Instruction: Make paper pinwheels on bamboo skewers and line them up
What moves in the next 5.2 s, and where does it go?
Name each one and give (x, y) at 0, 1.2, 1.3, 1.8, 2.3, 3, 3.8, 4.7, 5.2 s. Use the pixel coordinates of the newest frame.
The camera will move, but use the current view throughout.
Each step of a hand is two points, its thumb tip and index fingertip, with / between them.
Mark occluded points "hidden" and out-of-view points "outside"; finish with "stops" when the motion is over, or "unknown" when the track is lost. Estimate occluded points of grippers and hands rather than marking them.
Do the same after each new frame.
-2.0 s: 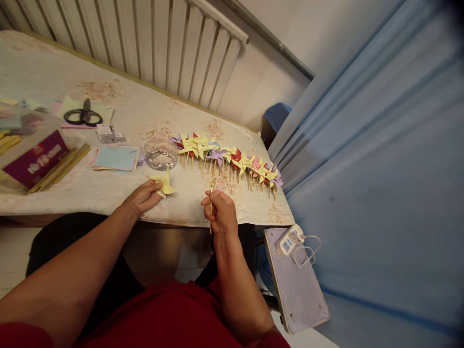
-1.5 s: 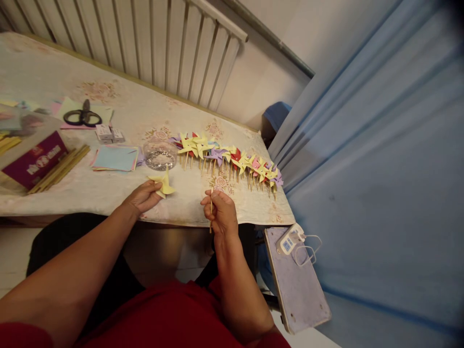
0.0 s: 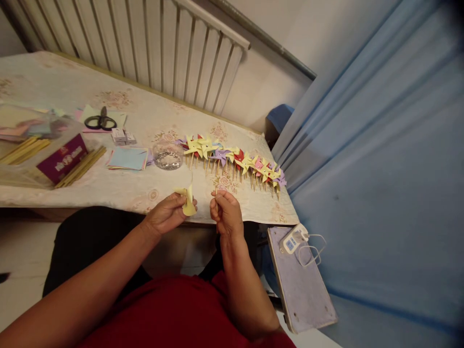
yellow paper pinwheel: (188, 199) (185, 205) (185, 205) (189, 203) (182, 205) stops
bamboo skewer: (217, 209) (215, 212) (215, 212) (207, 208) (192, 205) (186, 206) stops
left hand: (189, 199)/(190, 197) (187, 204)/(187, 203) (187, 205)/(188, 203) (191, 203)/(190, 202) (190, 203)/(185, 204) stops
right hand: (215, 193)/(214, 194) (215, 196)/(214, 200) (214, 196)/(213, 199) (204, 202)/(202, 197) (190, 207)/(192, 204) (184, 209)/(188, 207) stops

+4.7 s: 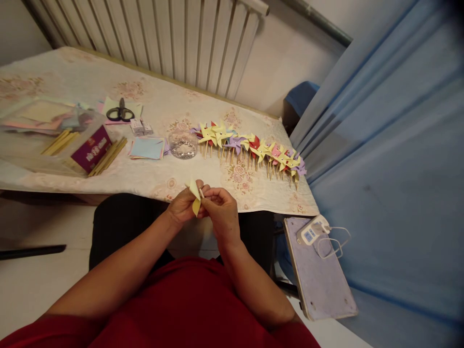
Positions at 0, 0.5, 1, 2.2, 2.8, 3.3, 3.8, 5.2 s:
yellow paper pinwheel: (196, 195) (198, 195) (198, 194) (195, 194) (194, 194) (194, 194) (197, 195) (202, 184)
left hand: (205, 193)/(195, 193) (205, 194)/(197, 192) (207, 193)/(197, 192) (203, 194)/(194, 192) (201, 193)/(192, 192) (201, 194)/(193, 192) (201, 194)/(197, 192) (204, 184)/(202, 180)

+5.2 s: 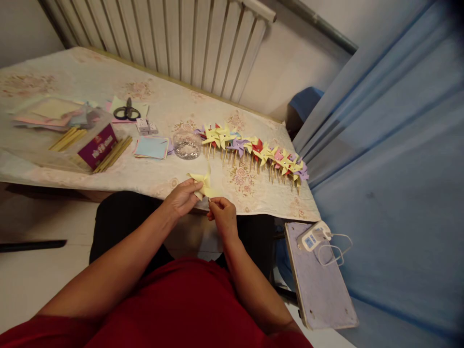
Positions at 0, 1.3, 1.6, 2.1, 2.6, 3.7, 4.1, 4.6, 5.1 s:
yellow paper pinwheel: (204, 185) (201, 190) (191, 188) (193, 186) (198, 185) stops
left hand: (206, 184)/(205, 181) (202, 188)/(198, 183) (199, 186)/(194, 181) (198, 188)/(197, 181) (198, 195)/(206, 191) (206, 192)/(204, 192) stops

